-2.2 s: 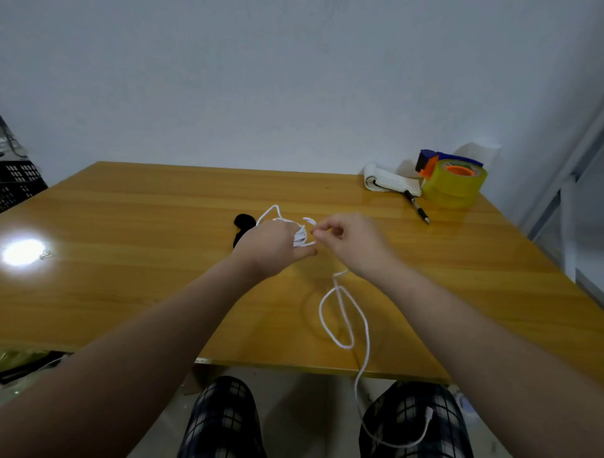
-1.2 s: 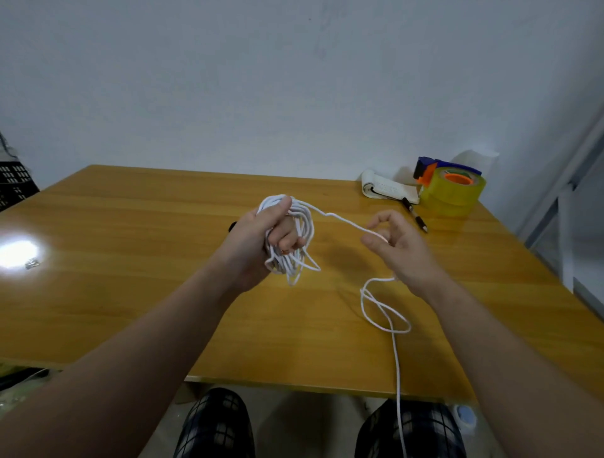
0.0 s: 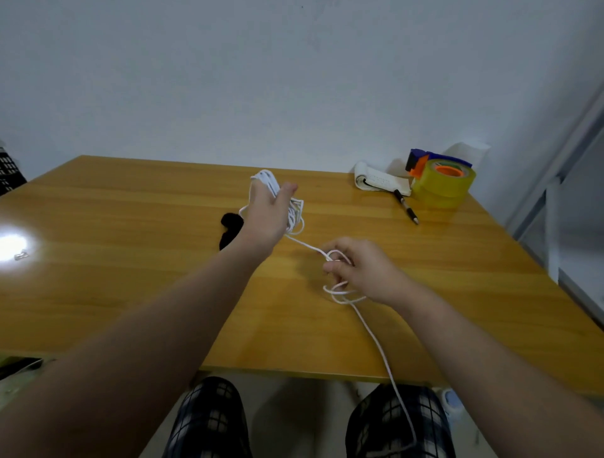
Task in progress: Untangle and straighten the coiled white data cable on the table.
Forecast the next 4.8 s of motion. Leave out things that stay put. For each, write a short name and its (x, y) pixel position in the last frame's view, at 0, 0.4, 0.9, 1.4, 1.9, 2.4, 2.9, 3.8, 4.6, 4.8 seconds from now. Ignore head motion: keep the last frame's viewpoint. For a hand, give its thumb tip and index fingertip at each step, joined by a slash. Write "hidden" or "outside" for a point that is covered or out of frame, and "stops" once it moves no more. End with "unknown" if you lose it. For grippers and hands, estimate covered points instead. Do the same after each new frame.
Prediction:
white data cable: (283, 203) (257, 194) (246, 217) (304, 251) (285, 220) (278, 236) (265, 201) (288, 240) (298, 258) (296, 259)
left hand: (291, 181)/(278, 189) (274, 204)/(266, 203) (235, 191)/(253, 203) (337, 268)/(301, 266) (277, 161)/(267, 199) (291, 202)/(302, 216) (269, 171)/(270, 176) (315, 242)/(286, 256) (316, 212)/(293, 237) (315, 214)/(292, 235)
right hand: (325, 264)/(317, 252) (343, 236)/(336, 248) (358, 225)/(353, 232) (326, 208)/(358, 214) (343, 237)/(360, 257) (363, 220)/(365, 240) (305, 272)/(306, 266) (314, 233)/(317, 244) (344, 213)/(354, 229) (352, 215)/(353, 219)

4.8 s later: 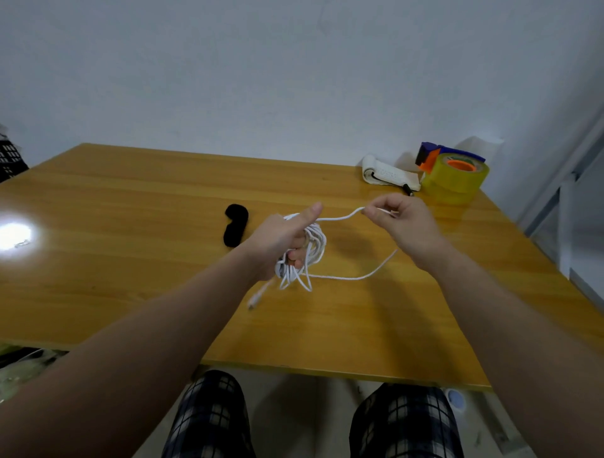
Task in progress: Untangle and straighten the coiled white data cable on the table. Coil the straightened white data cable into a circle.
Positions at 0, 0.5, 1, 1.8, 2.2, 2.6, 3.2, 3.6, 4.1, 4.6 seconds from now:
white data cable: (304, 252) (302, 190) (271, 196) (328, 228) (328, 227) (329, 228) (332, 194) (323, 208) (309, 202) (297, 235)
left hand: (325, 206)/(300, 228) (302, 156)/(296, 171) (293, 193)/(277, 199) (325, 177)/(304, 209) (332, 186)/(325, 221) (335, 197)/(338, 203) (337, 217)/(332, 202) (312, 181)/(330, 203) (312, 193)/(315, 213) (298, 216)/(293, 239)
right hand: (363, 207)/(364, 212) (319, 264)/(311, 253) (312, 245)/(302, 244) (355, 198)/(339, 210) (343, 217)/(322, 217) (352, 189)/(317, 195) (363, 186)/(323, 198) (328, 216)/(323, 213) (295, 220)/(306, 212) (283, 231)/(293, 242)

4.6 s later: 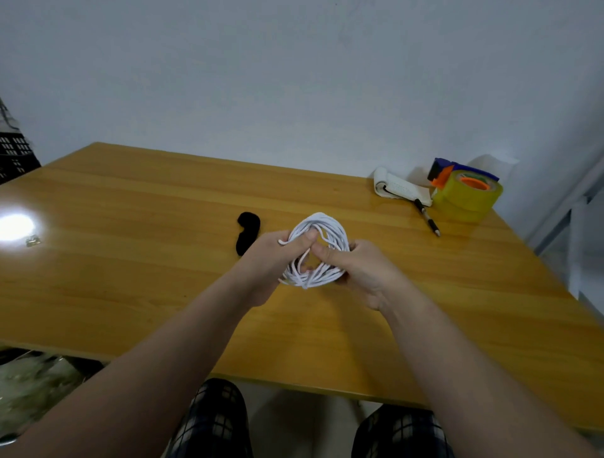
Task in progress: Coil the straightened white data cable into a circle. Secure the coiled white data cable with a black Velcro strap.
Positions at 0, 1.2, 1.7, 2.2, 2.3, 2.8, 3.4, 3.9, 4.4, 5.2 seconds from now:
white data cable: (314, 250) (276, 265) (247, 259) (259, 266) (277, 279) (314, 286) (298, 280) (302, 277) (302, 276) (317, 258)
black Velcro strap: (248, 231) (248, 231) (248, 231) (298, 237) (306, 232) (346, 223) (334, 273) (356, 265) (320, 254) (333, 240)
left hand: (317, 231)/(311, 255) (284, 204)/(271, 248) (239, 215)/(233, 243) (257, 213)/(251, 241) (291, 223)/(297, 216) (326, 234)/(331, 241) (307, 220)/(302, 243) (310, 216)/(292, 246) (307, 215)/(298, 243) (311, 218)/(320, 225)
right hand: (301, 246)/(309, 257) (285, 177)/(276, 211) (256, 220)/(243, 211) (293, 219)/(294, 214) (304, 222)/(307, 219) (349, 201)/(338, 206) (377, 190)/(324, 229) (337, 224)/(310, 216) (308, 262)/(298, 259) (319, 235)/(329, 211)

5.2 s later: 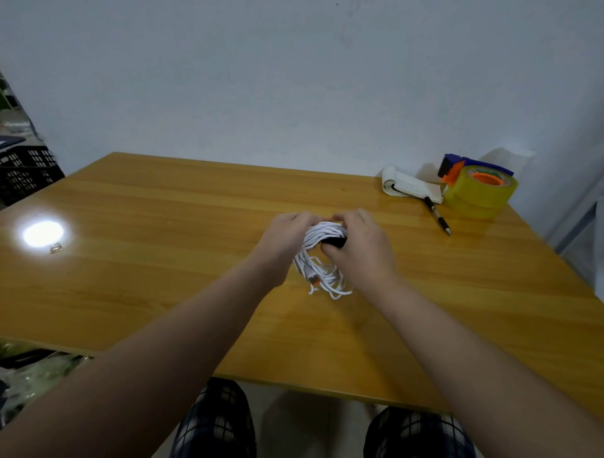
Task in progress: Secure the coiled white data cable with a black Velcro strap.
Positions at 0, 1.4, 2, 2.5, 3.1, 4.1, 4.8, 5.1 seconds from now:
white data cable: (321, 260) (325, 269) (313, 269) (315, 269) (310, 278) (326, 277) (321, 279) (319, 277)
black Velcro strap: (335, 242) (332, 242) (325, 242) (326, 240) (330, 246) (334, 246) (329, 253) (324, 254)
left hand: (314, 220)/(322, 227) (327, 227)/(324, 233) (316, 234)/(316, 231) (319, 236)/(328, 233) (316, 240)/(329, 239) (339, 225)/(325, 231) (331, 234)/(321, 239) (326, 228)/(319, 236)
right hand: (322, 237)/(332, 213) (316, 243)/(329, 231) (329, 241)/(329, 237) (332, 227)/(336, 232) (334, 232)/(337, 230) (321, 252)/(316, 236) (320, 263)/(320, 245) (318, 251)/(321, 249)

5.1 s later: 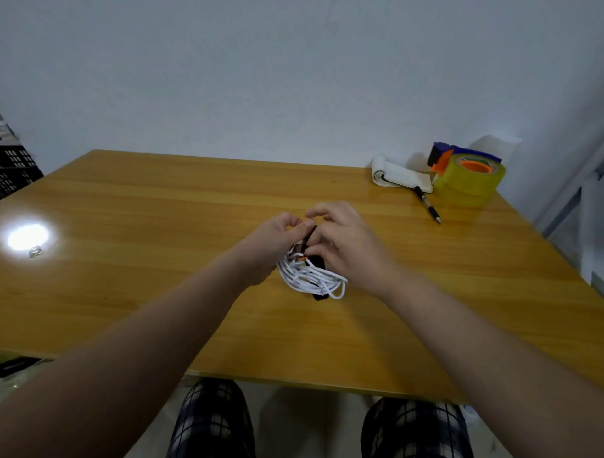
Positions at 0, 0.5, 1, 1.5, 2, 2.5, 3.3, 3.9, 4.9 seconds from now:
white data cable: (310, 271) (296, 274) (320, 274) (324, 281) (322, 284) (320, 284) (308, 268) (322, 265) (327, 253)
black Velcro strap: (312, 247) (318, 208) (320, 244) (330, 244) (333, 246) (325, 254) (320, 261) (339, 237) (342, 232)
left hand: (315, 221)/(309, 230) (302, 235)/(305, 241) (328, 225)/(324, 236) (335, 221)/(317, 233) (335, 218)/(318, 228) (332, 219)/(316, 235) (308, 234)/(322, 227) (324, 235)/(326, 226) (325, 250)/(318, 243)
right hand: (308, 245)/(311, 243) (360, 165)/(358, 167) (324, 221)/(322, 201) (324, 258)/(313, 225) (329, 263)/(313, 236) (322, 268)/(315, 208) (328, 236)/(314, 234) (340, 216)/(332, 206) (329, 221)/(336, 222)

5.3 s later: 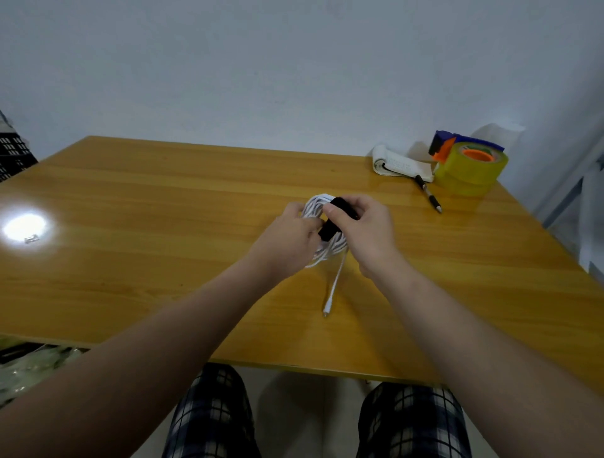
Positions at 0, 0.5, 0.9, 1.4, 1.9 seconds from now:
white data cable: (327, 236) (322, 248) (323, 244) (323, 253) (328, 228)
black Velcro strap: (338, 215) (327, 216) (313, 208) (327, 214) (333, 191)
left hand: (315, 231)/(321, 228) (322, 228)/(318, 243) (312, 209)/(314, 223) (322, 209)/(309, 203) (326, 226)/(326, 203)
right hand: (323, 205)/(330, 202) (326, 219)/(323, 192) (323, 207)/(311, 185) (322, 199)/(311, 209) (341, 168)/(343, 190)

